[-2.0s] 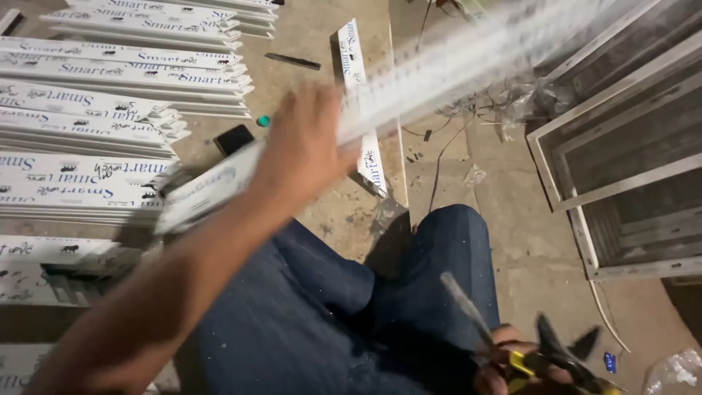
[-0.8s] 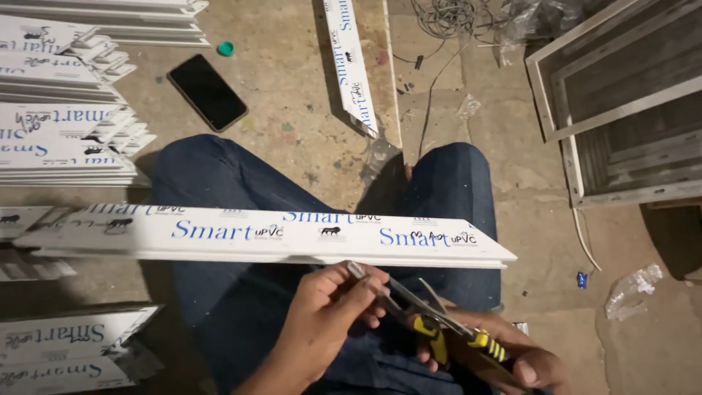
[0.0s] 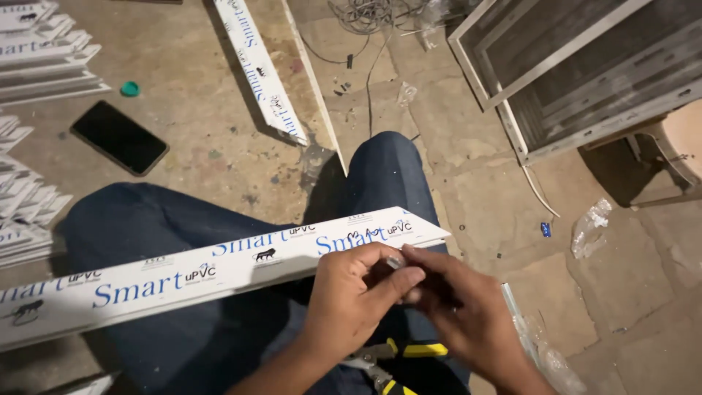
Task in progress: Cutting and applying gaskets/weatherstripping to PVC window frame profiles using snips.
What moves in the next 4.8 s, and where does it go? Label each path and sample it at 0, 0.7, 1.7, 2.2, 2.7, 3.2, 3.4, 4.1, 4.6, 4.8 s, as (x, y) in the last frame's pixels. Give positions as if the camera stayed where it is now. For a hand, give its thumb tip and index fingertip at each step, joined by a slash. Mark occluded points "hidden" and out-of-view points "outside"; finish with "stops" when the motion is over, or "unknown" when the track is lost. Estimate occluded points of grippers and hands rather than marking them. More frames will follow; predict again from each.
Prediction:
white mitred uPVC profile: (192, 276) (192, 274) (193, 272) (207, 265) (210, 263) (199, 265) (201, 261) (193, 264) (208, 263) (208, 262)
long grey weatherstrip: (397, 264) (446, 247) (443, 244) (445, 210) (436, 214) (428, 216) (438, 218) (421, 227) (415, 238) (403, 246)
left hand: (415, 276)/(415, 269) (361, 273)/(364, 199) (361, 273)/(363, 198) (377, 241)/(372, 179) (375, 267)/(378, 177) (381, 190)/(379, 189) (378, 181)/(359, 206) (379, 178)/(368, 205) (389, 186)/(393, 205) (388, 189)/(397, 206)
right hand: (417, 298)/(413, 257) (447, 235)/(440, 233) (441, 238)/(430, 237) (454, 225)/(449, 203) (392, 262)/(378, 253) (414, 256)/(406, 220) (324, 308)/(304, 256) (285, 326)/(269, 283) (319, 316)/(303, 254) (299, 328)/(276, 271)

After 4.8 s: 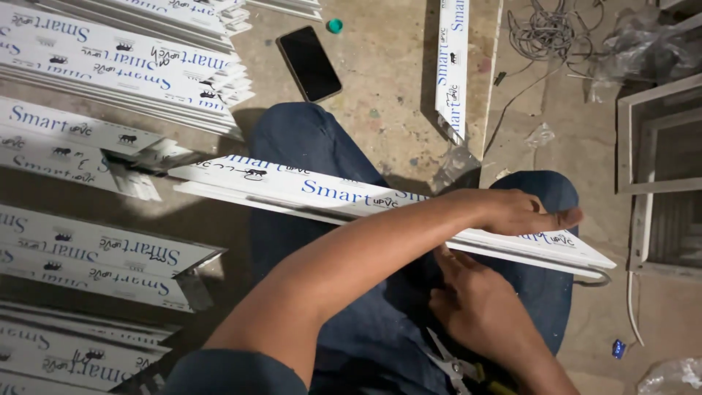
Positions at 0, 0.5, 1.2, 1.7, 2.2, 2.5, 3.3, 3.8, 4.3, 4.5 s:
yellow and black snips: (461, 371) (461, 371) (461, 371) (459, 383) (459, 375) (645, 377) (605, 341) (599, 341) (482, 355) (438, 360)
long grey weatherstrip: (587, 279) (584, 279) (592, 278) (585, 273) (575, 281) (587, 277) (599, 271) (598, 272) (608, 276) (682, 300)
left hand: (576, 218)/(543, 237) (575, 228)/(541, 239) (557, 265)/(555, 233) (606, 277)/(582, 265) (591, 272)/(598, 273) (592, 274)/(600, 275) (599, 273)/(607, 269) (596, 273)/(606, 270) (632, 280)/(635, 289) outside/(679, 307)
right hand: (437, 299)/(437, 241) (421, 303)/(417, 245) (471, 372)/(477, 325) outside/(475, 392) outside/(481, 385) outside/(595, 378) (613, 355)/(572, 341) (608, 356)/(571, 352) unknown

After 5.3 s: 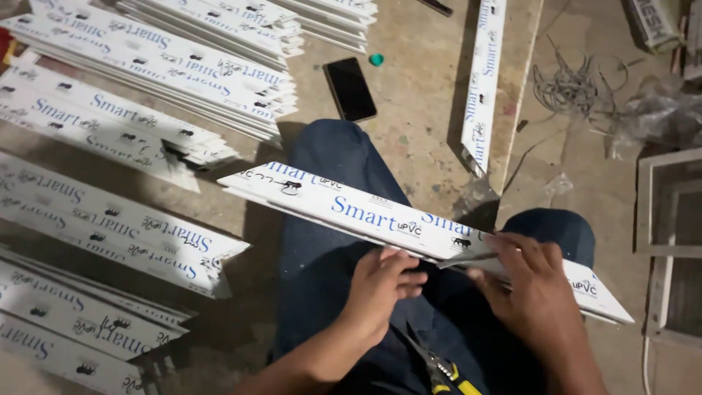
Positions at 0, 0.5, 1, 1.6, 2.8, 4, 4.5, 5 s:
white mitred uPVC profile: (411, 229) (418, 225) (420, 229) (394, 220) (329, 178) outside (44, 222) (42, 232)
long grey weatherstrip: (469, 260) (479, 254) (489, 257) (530, 267) (485, 257) hidden hidden (448, 225)
left hand: (395, 249)/(405, 254) (369, 221)/(401, 237) (351, 216)/(370, 229) (350, 212)/(363, 223) (358, 233)/(368, 214) outside (66, 202)/(46, 220) (72, 209)/(53, 223)
right hand: (482, 271)/(496, 246) (474, 264)/(485, 235) (476, 265)/(486, 238) (477, 256)/(491, 233) (475, 270)/(488, 229) unknown

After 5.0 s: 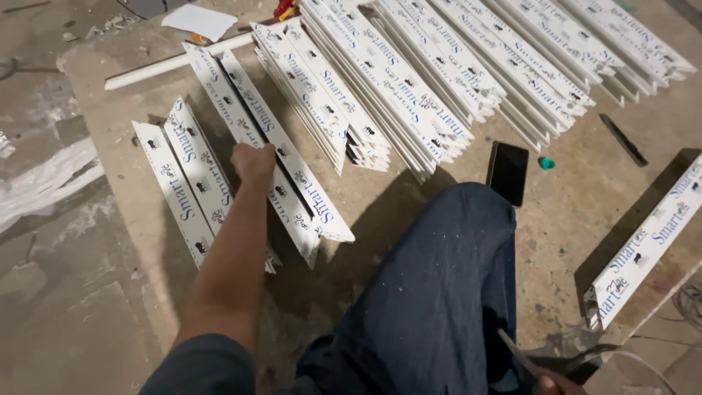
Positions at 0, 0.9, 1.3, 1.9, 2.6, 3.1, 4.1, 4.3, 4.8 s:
white mitred uPVC profile: (252, 154) (252, 160) (281, 184) (459, 166) stops
white mitred uPVC profile with black gasket: (656, 236) (656, 236) (656, 236) (693, 281) (616, 314) (508, 315) (545, 344) stops
long grey weatherstrip: (526, 360) (515, 371) outside (670, 316) outside outside outside outside outside
left hand: (273, 149)/(255, 150) (269, 150)/(243, 156) (298, 128)/(276, 117) (642, 316)/(632, 305) (644, 297)/(626, 294) (547, 328)/(547, 327) outside stops
right hand: (539, 382)/(532, 370) (535, 384)/(534, 377) outside (626, 320)/(670, 335) outside unknown

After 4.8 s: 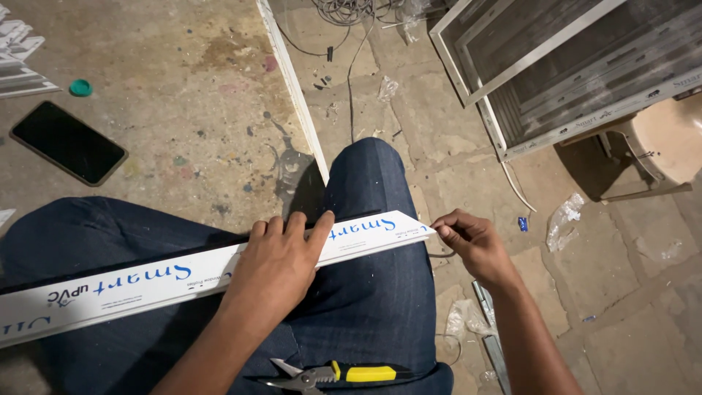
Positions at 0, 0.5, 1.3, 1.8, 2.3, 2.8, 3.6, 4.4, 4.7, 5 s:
white mitred uPVC profile with black gasket: (192, 274) (192, 276) (182, 283) (183, 292) (175, 294) (185, 290) (181, 291) (172, 290) (207, 276) (237, 257)
yellow and black snips: (332, 376) (332, 376) (332, 376) (332, 376) (332, 376) (332, 376) (332, 376) (332, 376) (397, 376) (509, 282)
long grey weatherstrip: (441, 244) (440, 241) (435, 238) (422, 227) (421, 229) (415, 237) (414, 237) (436, 206) (444, 196) (439, 213)
left hand: (310, 268)/(328, 211) (311, 268)/(326, 210) (311, 269)/(325, 212) (315, 263)/(325, 211) (308, 256)/(327, 208) (321, 251)/(328, 214) (329, 239)/(327, 223) (335, 278)/(336, 204) (450, 191)/(441, 177) (449, 207)/(443, 212)
right hand: (438, 229)/(431, 232) (436, 230)/(429, 233) (438, 223)/(437, 206) (418, 257)/(411, 230) (404, 263)/(394, 237) (391, 273)/(377, 248) (374, 284)/(365, 263) (368, 387)/(358, 332) (415, 381)/(403, 349) (527, 301)/(485, 283)

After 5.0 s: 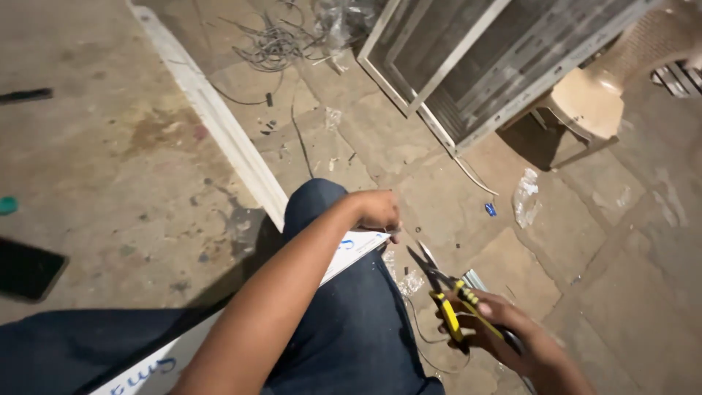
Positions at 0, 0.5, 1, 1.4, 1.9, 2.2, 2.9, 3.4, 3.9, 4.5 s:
white mitred uPVC profile with black gasket: (192, 346) (190, 341) (186, 345) (185, 346) (186, 346) (185, 342) (190, 349) (190, 349) (174, 365) (164, 378)
yellow and black snips: (455, 298) (425, 277) (427, 278) (424, 282) (417, 276) (413, 270) (414, 297) (439, 315) (287, 296) (276, 260)
long grey weatherstrip: (393, 235) (402, 224) (400, 225) (402, 223) (402, 224) (400, 222) (394, 204) (401, 292) (298, 241) (296, 233)
left hand: (400, 227)/(397, 232) (398, 227)/(406, 217) (397, 228)/(405, 216) (398, 227)/(407, 212) (400, 227)/(408, 211) (396, 227)/(407, 205) (400, 193)/(406, 181) (400, 313)/(409, 290) (228, 359)/(240, 347) (172, 386)/(188, 362)
right hand: (483, 307)/(446, 297) (439, 286)/(420, 284) (432, 287)/(420, 286) (439, 292)/(420, 288) (432, 282)/(413, 279) (423, 277)/(407, 279) (425, 305)/(415, 301) (488, 345)/(412, 287) (361, 260)/(291, 257) (343, 220)/(292, 238)

